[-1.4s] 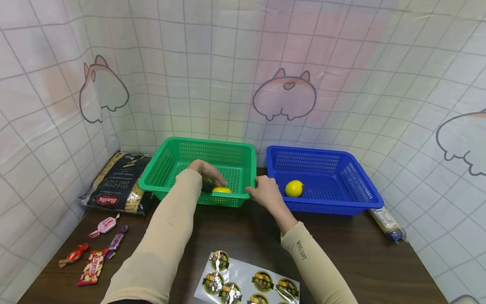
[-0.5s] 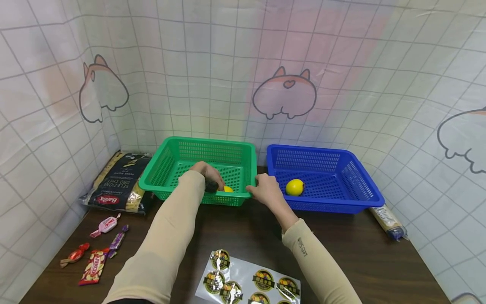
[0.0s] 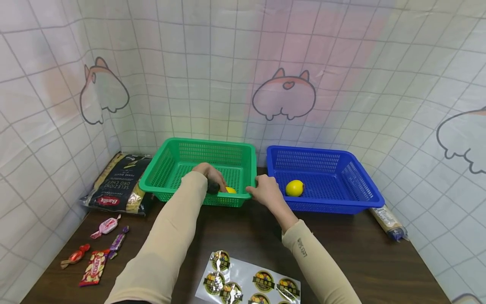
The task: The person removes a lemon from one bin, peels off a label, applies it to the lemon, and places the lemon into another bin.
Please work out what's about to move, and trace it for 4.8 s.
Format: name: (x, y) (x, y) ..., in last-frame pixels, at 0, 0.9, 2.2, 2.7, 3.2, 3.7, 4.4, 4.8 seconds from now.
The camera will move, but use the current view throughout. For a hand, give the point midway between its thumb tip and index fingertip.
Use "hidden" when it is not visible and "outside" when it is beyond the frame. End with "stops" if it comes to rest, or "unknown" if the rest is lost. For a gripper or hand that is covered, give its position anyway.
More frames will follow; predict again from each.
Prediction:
yellow lemon: (228, 193) (231, 171) (238, 185) (237, 215) (232, 228) (231, 231) (228, 224) (227, 224)
left hand: (228, 189) (234, 170) (239, 184) (240, 211) (236, 223) (234, 226) (229, 219) (229, 220)
right hand: (248, 188) (248, 187) (249, 183) (249, 182) (253, 183) (228, 240) (222, 253) (220, 257)

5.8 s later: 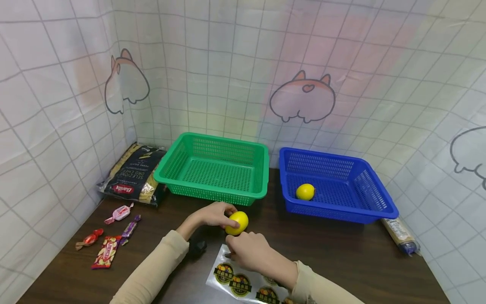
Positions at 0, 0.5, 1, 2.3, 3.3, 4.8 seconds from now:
round black and yellow sticker: (235, 243) (244, 228) (245, 218) (243, 221) stops
right hand: (232, 251) (243, 223) (246, 212) (244, 216) stops

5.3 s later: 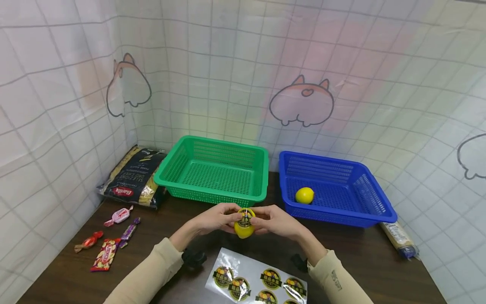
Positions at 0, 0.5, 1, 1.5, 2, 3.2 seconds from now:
yellow lemon: (245, 224) (255, 219) (274, 204) (299, 187) (322, 169) (324, 178)
round black and yellow sticker: (245, 219) (256, 217) (274, 204) (296, 185) (321, 168) (321, 175)
left hand: (245, 214) (253, 210) (257, 202) (271, 202) (280, 200) (285, 197)
right hand: (245, 214) (250, 213) (270, 198) (291, 179) (314, 166) (318, 174)

